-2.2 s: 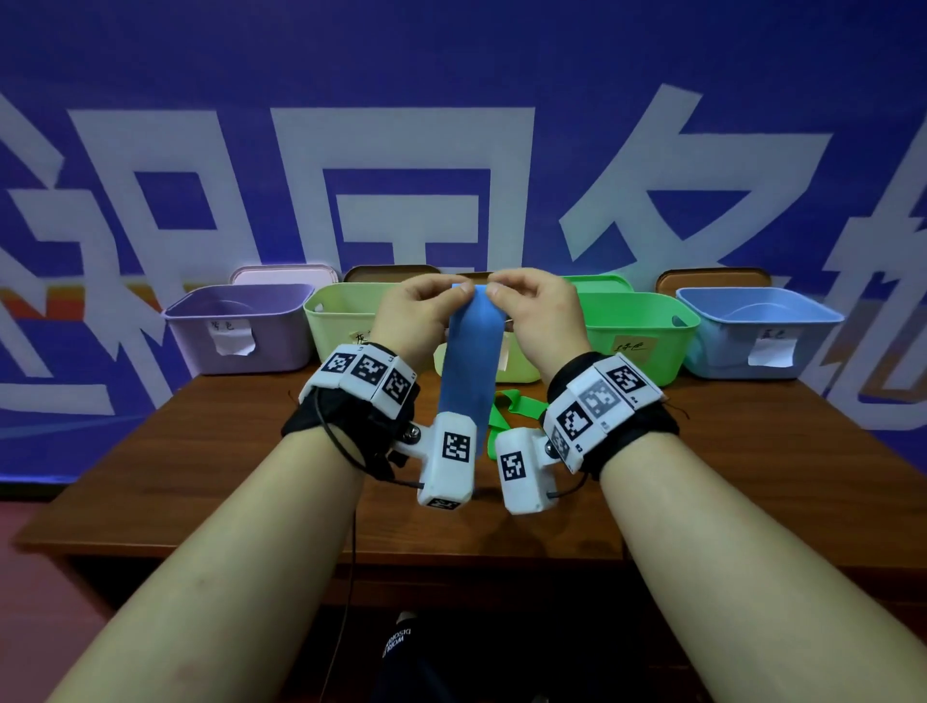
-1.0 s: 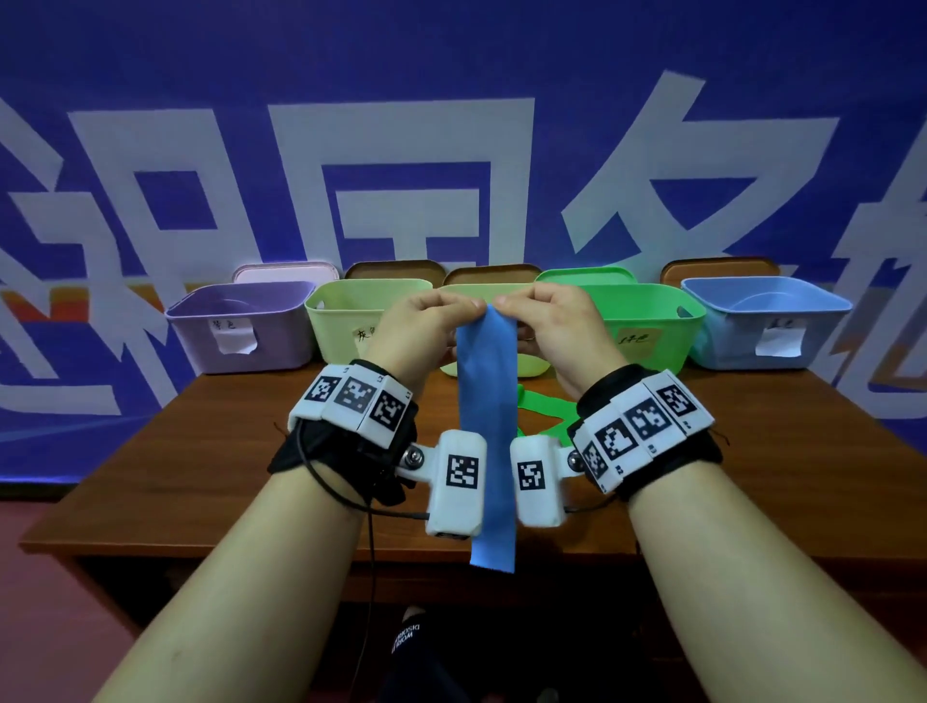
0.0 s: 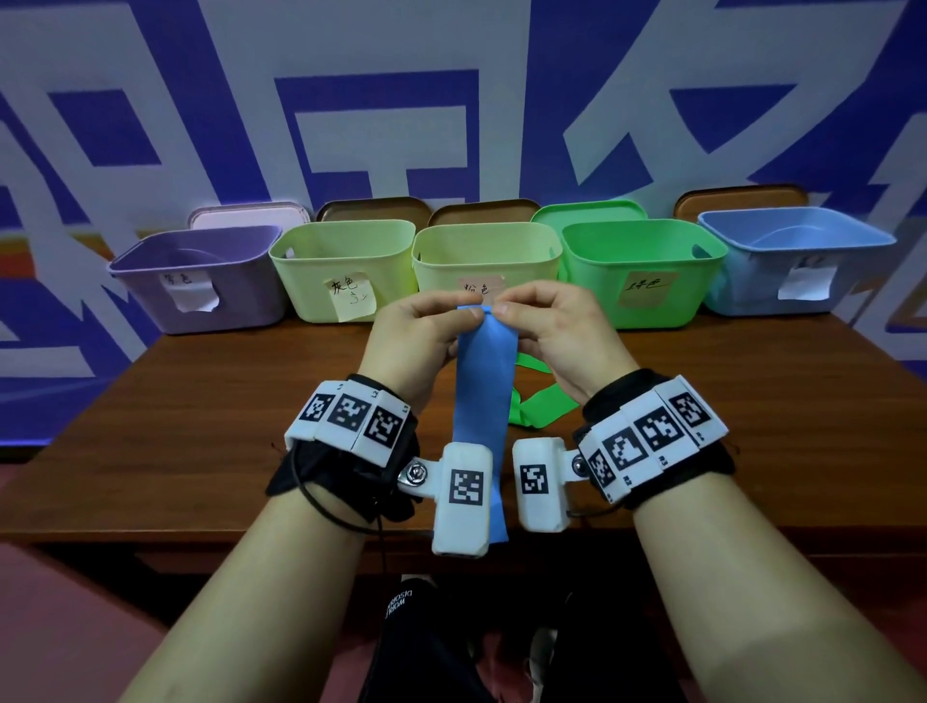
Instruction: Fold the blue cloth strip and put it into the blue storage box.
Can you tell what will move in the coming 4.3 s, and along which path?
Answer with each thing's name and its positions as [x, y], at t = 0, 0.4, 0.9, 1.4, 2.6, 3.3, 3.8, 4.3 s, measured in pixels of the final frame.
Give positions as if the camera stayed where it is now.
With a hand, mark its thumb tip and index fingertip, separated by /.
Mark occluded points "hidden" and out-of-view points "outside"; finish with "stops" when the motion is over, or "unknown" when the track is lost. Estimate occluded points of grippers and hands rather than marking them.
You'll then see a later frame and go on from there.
blue cloth strip: [482, 412] [486, 416] [489, 424] [483, 424] [489, 469] [478, 448] [472, 419] [473, 405]
left hand: [478, 316]/[481, 301] [484, 321]/[489, 311] [486, 330]/[488, 317] [477, 332]/[477, 326] [472, 361]/[475, 362] [466, 349]/[463, 344] [455, 327]/[457, 325] [456, 325]/[460, 324]
right hand: [492, 310]/[491, 308] [500, 322]/[501, 313] [498, 327]/[497, 324] [492, 332]/[493, 322] [488, 365]/[483, 356] [473, 343]/[468, 340] [473, 336]/[468, 323] [472, 324]/[467, 318]

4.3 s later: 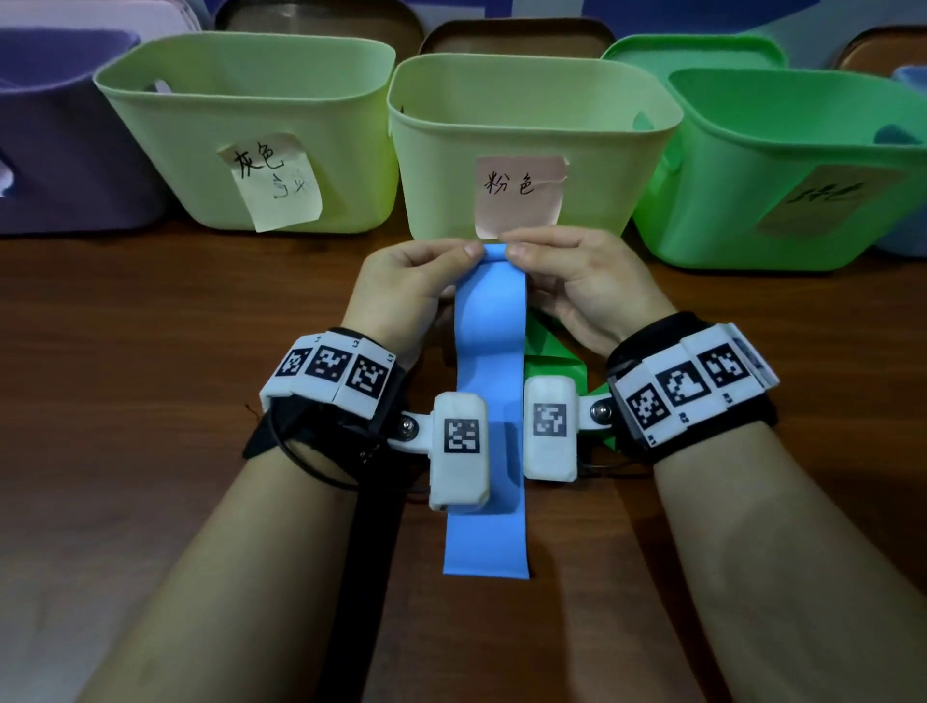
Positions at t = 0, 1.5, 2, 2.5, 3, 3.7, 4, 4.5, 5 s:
blue cloth strip: [498, 406] [493, 362] [498, 351] [494, 350] [493, 337] [495, 320] [494, 308] [495, 302] [507, 279]
left hand: [473, 252]/[481, 250] [482, 268]/[497, 258] [501, 298]/[513, 286] [486, 242]/[502, 290] [481, 250]/[491, 265] [485, 270]/[496, 258] [484, 266]/[494, 254] [486, 272]/[492, 254] [493, 280]/[498, 280]
right hand: [506, 252]/[497, 241] [501, 252]/[494, 234] [510, 246]/[510, 232] [502, 278]/[500, 246] [500, 265]/[492, 239] [503, 256]/[494, 251] [503, 249]/[492, 233] [503, 249]/[485, 243] [517, 254]/[514, 230]

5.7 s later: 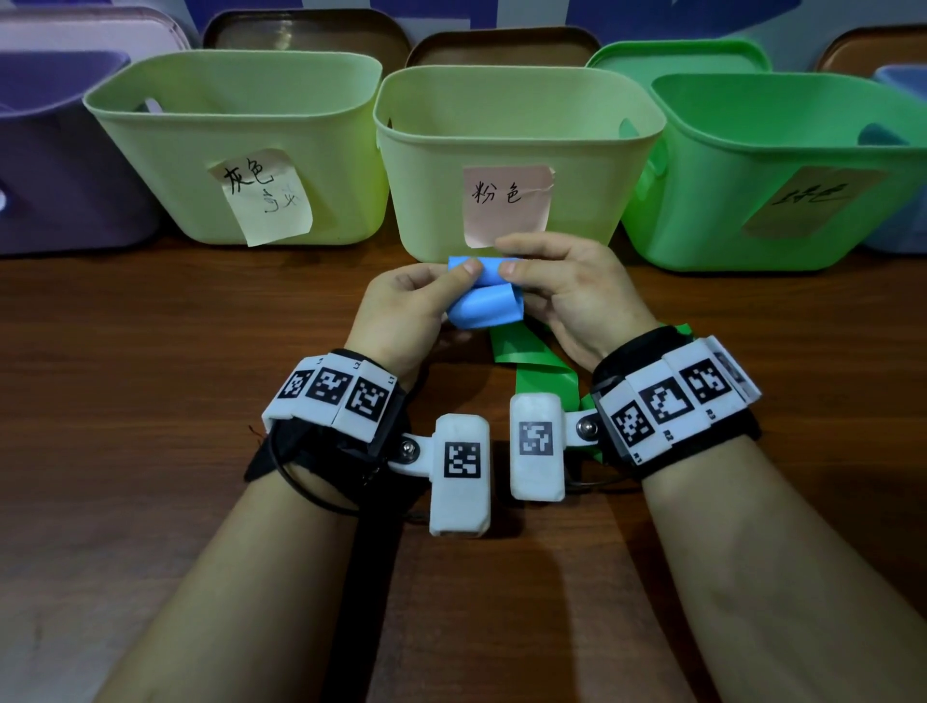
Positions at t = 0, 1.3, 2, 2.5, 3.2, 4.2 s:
blue cloth strip: [487, 294] [493, 263] [478, 267] [478, 272] [482, 264] [513, 203]
left hand: [473, 265]/[483, 282] [476, 258]/[468, 284] [480, 266]/[460, 284] [488, 291]/[477, 262] [469, 284]/[465, 251] [497, 219]/[495, 221]
right hand: [500, 267]/[494, 243] [505, 247]/[491, 251] [495, 257]/[478, 257] [496, 261]/[484, 254] [494, 273]/[489, 249] [517, 212]/[515, 195]

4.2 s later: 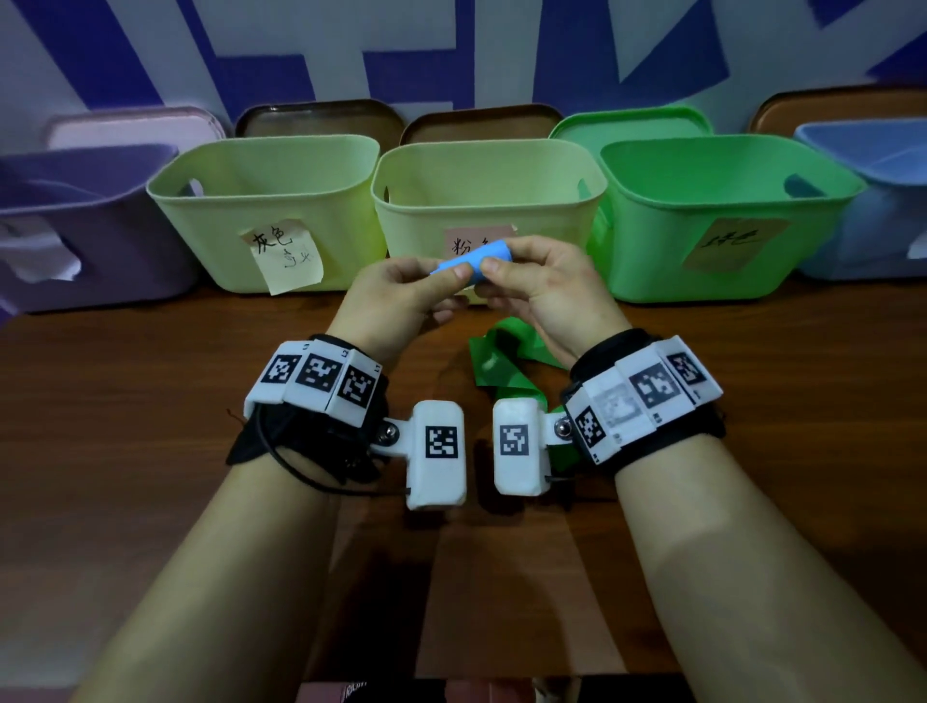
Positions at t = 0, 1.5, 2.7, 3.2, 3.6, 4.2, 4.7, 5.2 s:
blue cloth strip: [477, 259] hidden outside outside [889, 52] [856, 153] [844, 182] [827, 200]

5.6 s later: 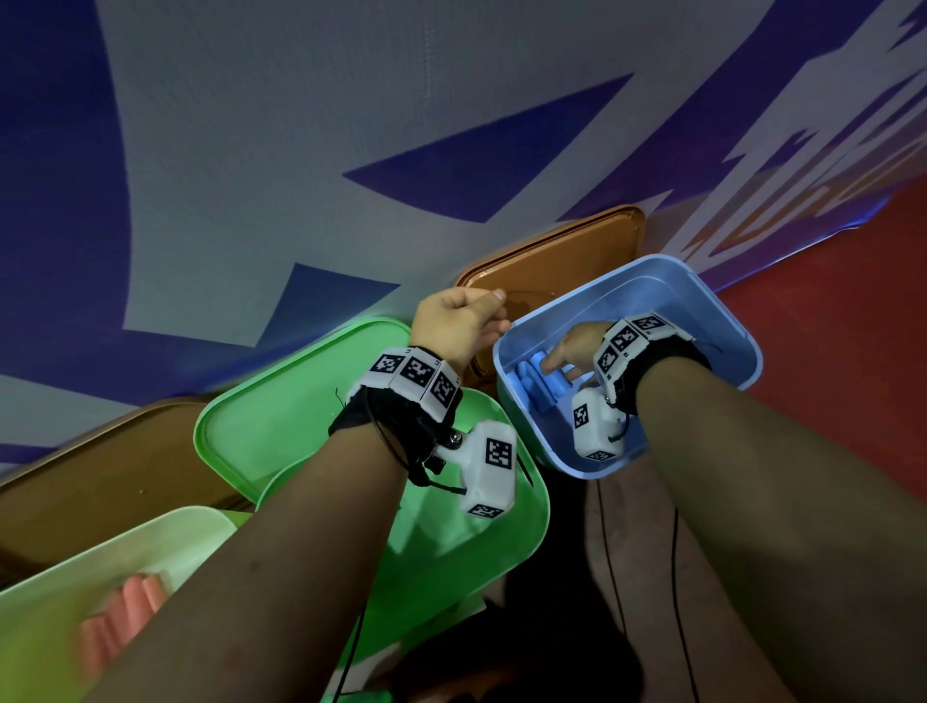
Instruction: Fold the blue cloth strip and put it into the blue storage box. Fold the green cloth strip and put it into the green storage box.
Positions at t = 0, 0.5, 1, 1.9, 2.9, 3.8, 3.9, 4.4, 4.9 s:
green cloth strip: [362, 697] [362, 697] [362, 697] [362, 697] [362, 697] [362, 697] [362, 697] [362, 697] outside
left hand: [501, 292]/[501, 302] [492, 289]/[493, 301] [388, 295]/[388, 313] outside outside unknown
right hand: [545, 370]/[547, 364] [536, 360]/[549, 352] [477, 322]/[475, 332] outside outside outside outside outside outside

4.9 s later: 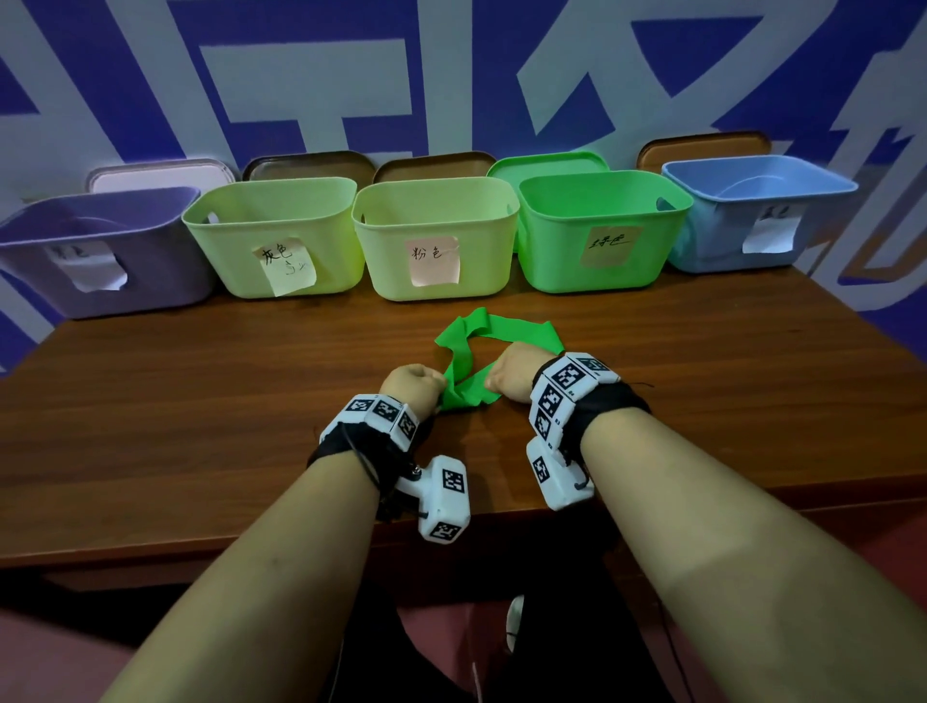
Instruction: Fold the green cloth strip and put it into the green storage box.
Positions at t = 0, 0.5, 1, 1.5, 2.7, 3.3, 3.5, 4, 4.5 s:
green cloth strip: [488, 357] [478, 352] [474, 351] [479, 329] [440, 245] [455, 237] [473, 254] [463, 292] [452, 275]
left hand: [439, 380]/[446, 386] [433, 398]/[423, 385] [439, 381]/[441, 346] [435, 302]/[435, 312] [417, 135]/[415, 148] [461, 286]/[454, 292] [445, 301]/[435, 307] [382, 277]/[369, 308] [408, 178]/[398, 168]
right hand: [489, 378]/[490, 369] [486, 390]/[502, 388] [490, 361]/[485, 360] [474, 281]/[475, 275] [481, 98]/[474, 100] [507, 77]/[499, 67] [551, 116]/[550, 104] [548, 186]/[546, 181] [464, 154]/[451, 157]

